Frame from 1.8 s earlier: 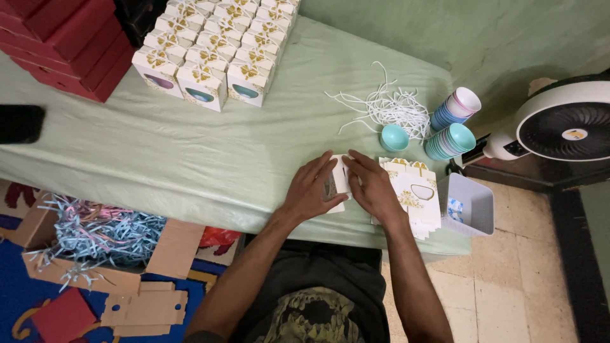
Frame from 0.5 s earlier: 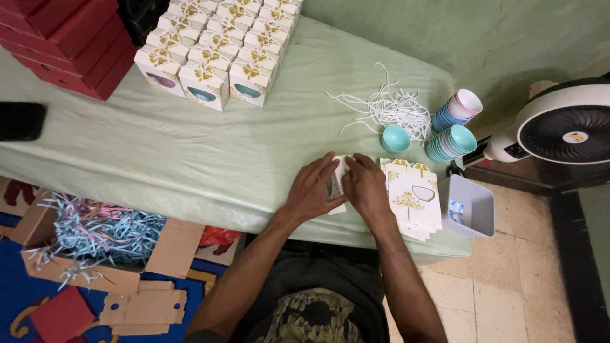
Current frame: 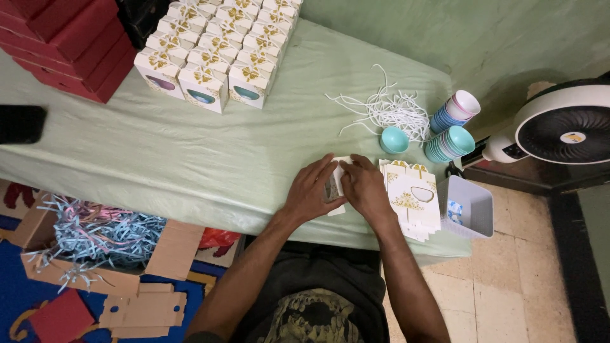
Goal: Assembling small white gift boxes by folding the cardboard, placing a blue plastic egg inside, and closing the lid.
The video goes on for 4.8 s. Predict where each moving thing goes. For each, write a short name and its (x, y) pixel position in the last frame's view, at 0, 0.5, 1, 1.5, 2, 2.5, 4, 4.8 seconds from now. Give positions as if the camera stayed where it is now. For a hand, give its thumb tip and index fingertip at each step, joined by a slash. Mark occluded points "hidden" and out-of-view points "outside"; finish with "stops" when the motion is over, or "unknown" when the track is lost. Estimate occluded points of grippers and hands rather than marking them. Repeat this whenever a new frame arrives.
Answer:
right hand: (347, 172)/(341, 163) (349, 164)/(347, 159) (352, 163)/(350, 157) (348, 169)/(346, 159) (349, 169)/(342, 164) (351, 176)/(347, 165) (339, 195)/(345, 178) (319, 210)/(347, 172)

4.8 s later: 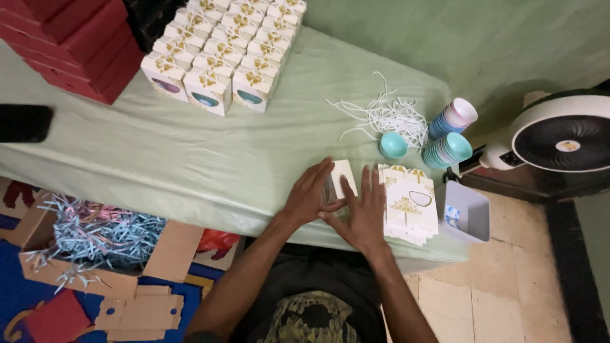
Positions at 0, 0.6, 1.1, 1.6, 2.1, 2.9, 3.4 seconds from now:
small white cardboard gift box: (340, 183) (340, 182) (310, 168) (340, 187) (335, 174) stops
left hand: (344, 204)/(332, 165) (344, 202)/(329, 163) (291, 160)/(298, 152) (310, 167)/(315, 194) (311, 179)/(319, 174) (324, 191)/(325, 174) (318, 190)/(323, 179)
right hand: (319, 215)/(347, 178) (326, 218)/(370, 178) (334, 211)/(373, 179) (330, 214)/(366, 180) (330, 193)/(350, 178) (339, 190)/(341, 182) (342, 191)/(348, 178)

